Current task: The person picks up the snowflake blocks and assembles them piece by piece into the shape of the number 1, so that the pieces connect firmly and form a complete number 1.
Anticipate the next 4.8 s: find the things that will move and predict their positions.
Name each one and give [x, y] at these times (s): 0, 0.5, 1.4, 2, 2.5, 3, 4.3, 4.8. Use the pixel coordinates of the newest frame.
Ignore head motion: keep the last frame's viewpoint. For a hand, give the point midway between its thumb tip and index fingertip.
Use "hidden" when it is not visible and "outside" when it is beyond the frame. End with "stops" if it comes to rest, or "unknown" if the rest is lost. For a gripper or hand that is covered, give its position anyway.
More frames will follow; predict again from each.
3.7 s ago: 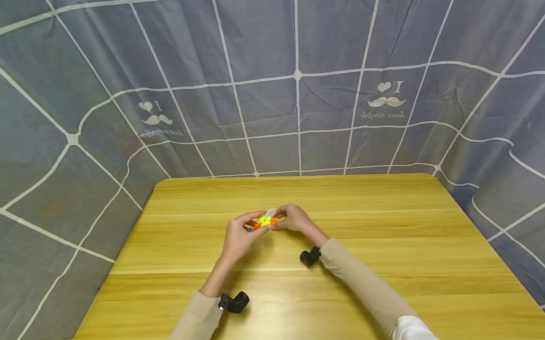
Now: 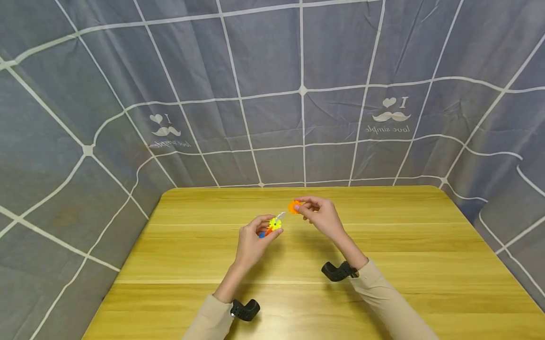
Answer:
multicolored snowflake block chain: [267, 231] [268, 232] [268, 230] [265, 230] [267, 231] [268, 234] [286, 234] [289, 232]
orange snowflake block: [294, 207] [293, 208] [292, 210] [292, 210] [293, 213] [295, 212] [305, 205] [301, 198]
right hand: [293, 205] [291, 206] [290, 208] [290, 209] [291, 211] [293, 212] [305, 202] [298, 218]

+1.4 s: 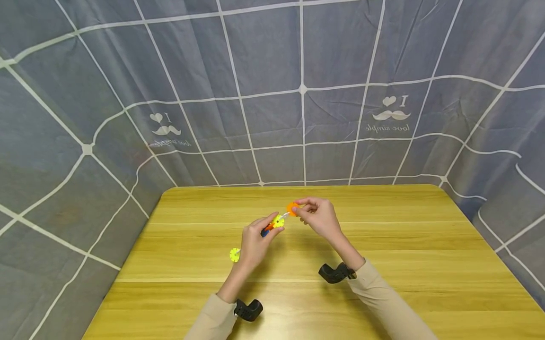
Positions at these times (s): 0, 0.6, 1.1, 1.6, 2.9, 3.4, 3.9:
multicolored snowflake block chain: [268, 229] [266, 229] [268, 230] [268, 232] [287, 233] [289, 231] hidden
orange snowflake block: [292, 209] [292, 209] [293, 211] [296, 211] [306, 204] [301, 197] hidden
right hand: [290, 207] [290, 208] [291, 210] [293, 211] [305, 200] [298, 217] unknown

